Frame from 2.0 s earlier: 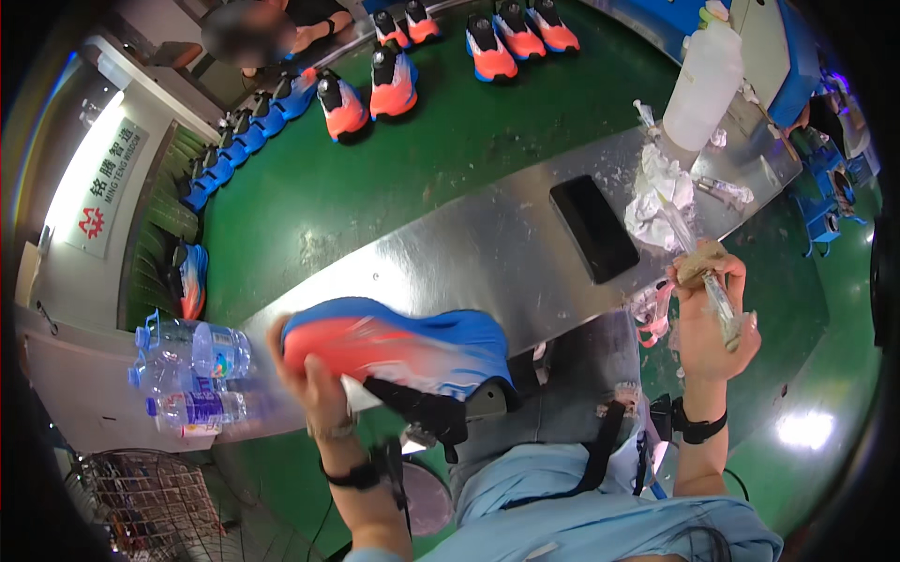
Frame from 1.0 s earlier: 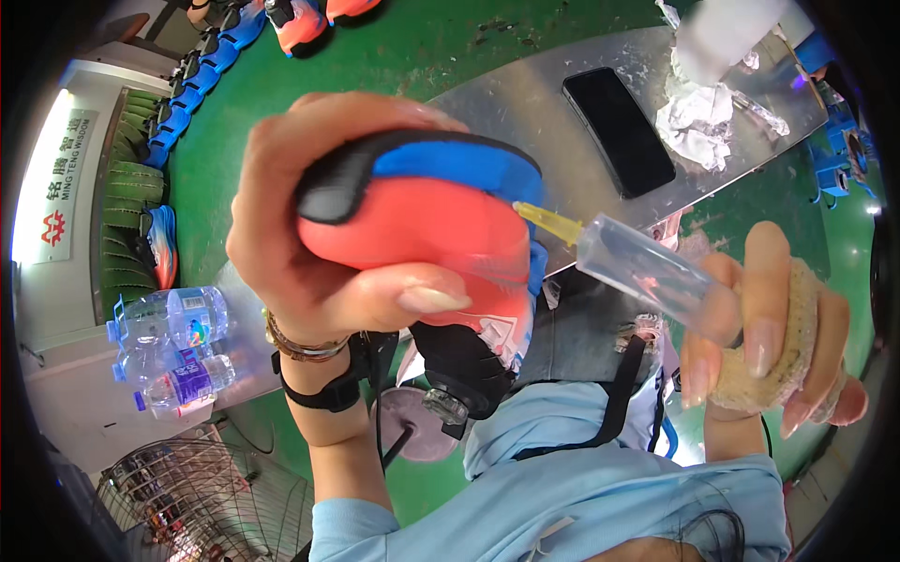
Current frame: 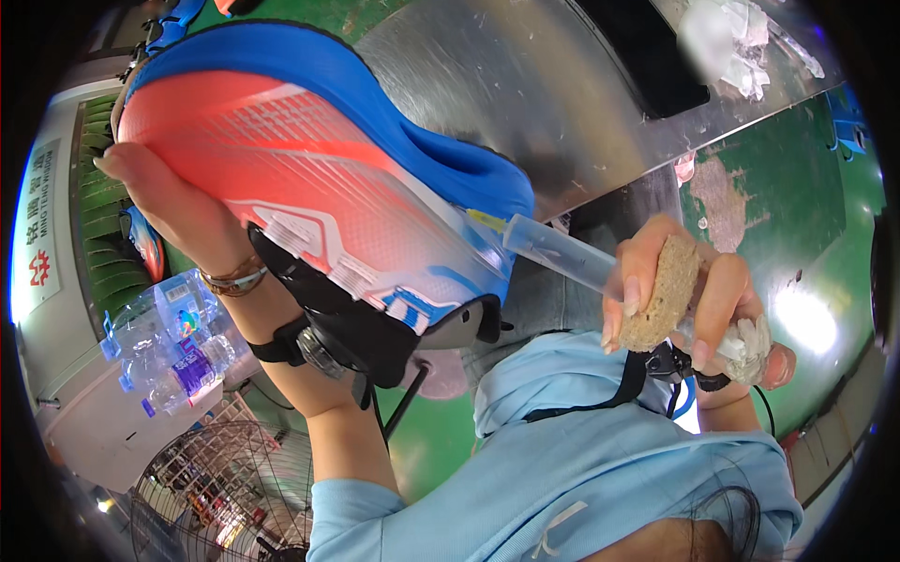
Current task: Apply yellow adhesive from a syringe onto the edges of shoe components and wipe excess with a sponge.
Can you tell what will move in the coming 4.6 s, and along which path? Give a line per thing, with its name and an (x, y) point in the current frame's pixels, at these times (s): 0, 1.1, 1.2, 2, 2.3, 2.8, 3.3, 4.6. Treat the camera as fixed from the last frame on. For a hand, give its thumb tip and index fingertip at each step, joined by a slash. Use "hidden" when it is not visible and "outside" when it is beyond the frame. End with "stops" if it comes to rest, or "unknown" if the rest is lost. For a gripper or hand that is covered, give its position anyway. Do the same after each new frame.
coral and blue sneaker: (330, 197) (352, 170) (348, 177) (410, 243) (423, 250) (436, 248) (476, 227) (477, 180)
clear syringe with yellow tip: (612, 277) (578, 213) (576, 211) (565, 271) (571, 296) (651, 347) (725, 309) (673, 318)
beige sponge: (661, 292) (601, 221) (595, 219) (574, 273) (581, 298) (695, 383) (761, 391) (688, 377)
left hand: (99, 179)/(149, 124) (222, 203)/(242, 197) (227, 228)/(247, 222) (400, 360)/(411, 320) (425, 367)/(431, 313) (493, 335)/(524, 258) (546, 237)/(574, 148) (521, 86)/(559, 86)
right hand: (798, 380)/(702, 359) (736, 291)/(637, 275) (724, 291)/(632, 271) (702, 310)/(624, 317) (698, 371)/(635, 351) (759, 494)/(721, 441) (779, 530)/(762, 472) (683, 520)/(663, 449)

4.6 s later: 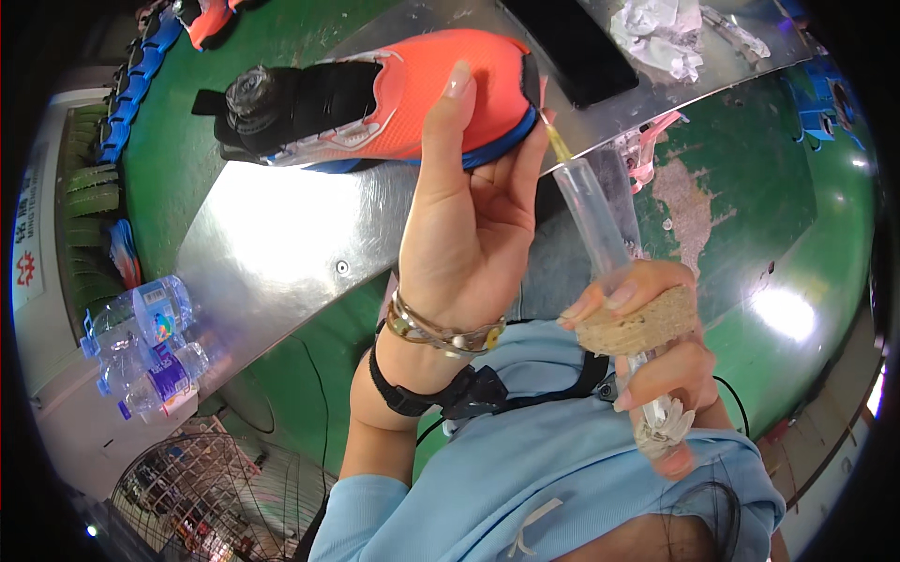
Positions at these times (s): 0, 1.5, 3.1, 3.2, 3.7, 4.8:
coral and blue sneaker: (387, 105) (131, 218) stops
coral and blue sneaker: (208, 20) (219, 57) (313, 74) (314, 82) (312, 130) (323, 166)
clear syringe with yellow tip: (612, 267) (741, 82) (711, 204) (703, 199) (593, 176) (583, 216)
beige sponge: (637, 323) (746, 86) (822, 288) (815, 281) (685, 219) (622, 229)
left hand: (450, 74)/(487, 75) (187, 111)/(199, 86) (358, 307)/outside (328, 266)/outside (140, 69)/(163, 20) (167, 73)/(168, 62)
right hand: (662, 473)/(625, 401) (798, 166)/(747, 132) unknown

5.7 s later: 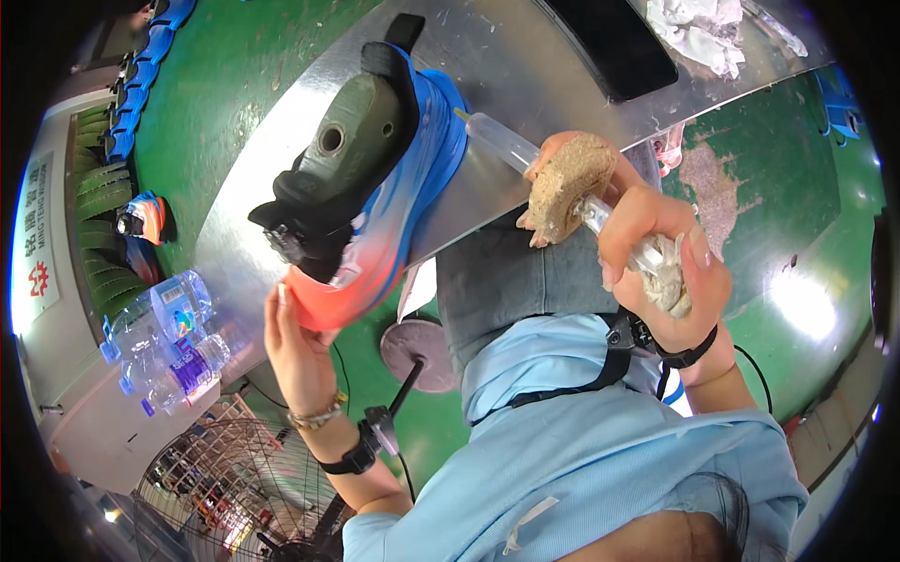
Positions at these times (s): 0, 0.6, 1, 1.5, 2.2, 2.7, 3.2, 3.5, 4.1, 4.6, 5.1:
coral and blue sneaker: (368, 183) (415, 211) (424, 205) (454, 168) (474, 141) (456, 79) (377, 33) (151, 139) (144, 209) stops
coral and blue sneaker: outside outside outside outside outside outside outside outside outside (207, 36) (331, 303)
clear syringe with yellow tip: (555, 180) (564, 243) (588, 283) (700, 311) (717, 280) (676, 279) (718, 251) (827, 158) (775, 67) (789, 95) (786, 100)
beige sponge: (570, 183) (576, 246) (607, 291) (740, 369) (738, 344) (692, 357) (713, 342) (824, 181) (781, 81) (792, 98) (790, 100)
left hand: (279, 294)/(292, 274) (400, 328)/(404, 285) (432, 328)/(456, 272) (522, 245)/(543, 145) (568, 133)/(568, 63) (538, 62)/(573, 67) (397, 62)/(459, 38) (230, 74)/(254, 57) (222, 10)/(260, 5) (193, 131)/(210, 110) (269, 375)/(260, 347)
right hand: (716, 244)/(615, 276) (720, 281)/(611, 328) (754, 338)/(636, 374) (760, 466)/(738, 445) (772, 504)/(720, 453) (706, 519)/(663, 437) (669, 473)/(677, 411) (792, 299)/(790, 265) (835, 168)/(790, 138) (835, 183)/(793, 159) (834, 162)/(797, 150)

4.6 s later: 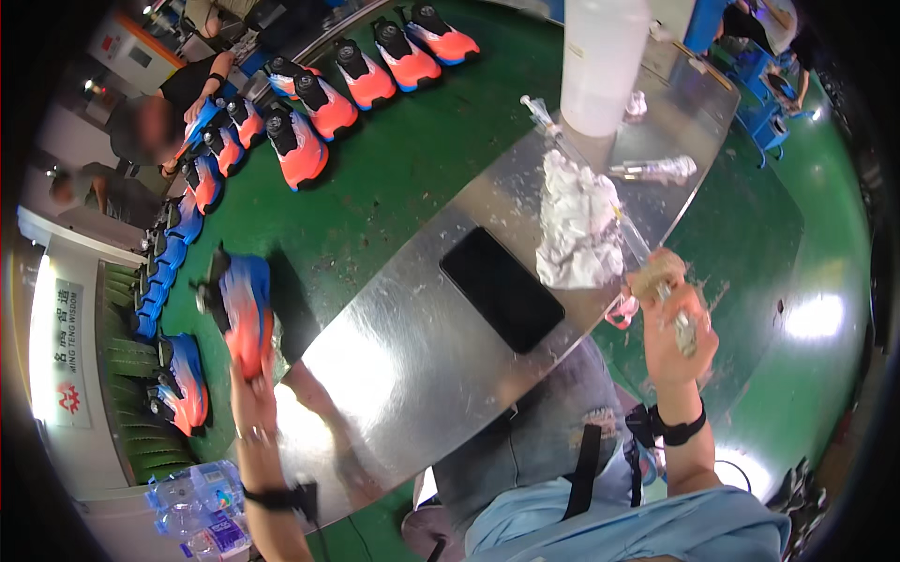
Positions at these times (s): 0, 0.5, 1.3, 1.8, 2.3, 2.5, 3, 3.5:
coral and blue sneaker: (242, 309) (359, 489) outside (315, 549) (335, 450) (332, 430) (332, 424) (340, 412)
clear syringe with yellow tip: (654, 274) (644, 291) (518, 508) (535, 470) (484, 453) (471, 454) (482, 462) (494, 455)
beige sponge: (657, 275) (647, 289) (596, 548) (624, 519) (538, 466) (512, 461) stops
left hand: (232, 359)/(241, 341) (308, 542)/(298, 522) (377, 557)/(299, 468) (356, 538)/(289, 424) (246, 435)/(224, 364) (226, 421)/(214, 371) (237, 457)/(242, 429) (242, 367)/(262, 352)
right hand: (707, 324)/(667, 325) (702, 308)/(661, 326) outside outside/(639, 557) (608, 499)/(576, 516) (595, 464)/(557, 504) (614, 449)/(549, 509) (606, 457)/(554, 503)

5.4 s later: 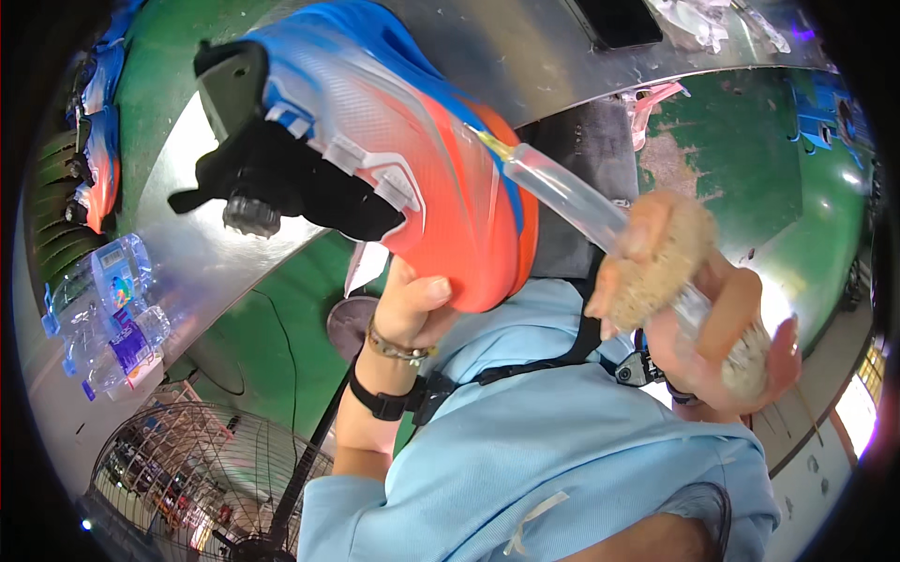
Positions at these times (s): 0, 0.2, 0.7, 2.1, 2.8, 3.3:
coral and blue sneaker: (373, 155) (413, 124) (451, 74) (160, 42) (111, 121) (111, 121)
clear syringe with yellow tip: (615, 232) (668, 235) (721, 221) (820, 155) (763, 75) (767, 78)
beige sponge: (664, 267) (730, 293) (760, 298) (818, 190) (769, 91) (774, 87)
left hand: (438, 291)/(459, 212) (495, 224)/(517, 142) (554, 115)/(560, 52) (152, 48)/(179, 32) unknown
right hand: (799, 327)/(690, 370) (805, 375)/(744, 396) (808, 434)/(744, 423) (828, 313)/(792, 261) (818, 166)/(776, 136) (811, 161)/(772, 136)

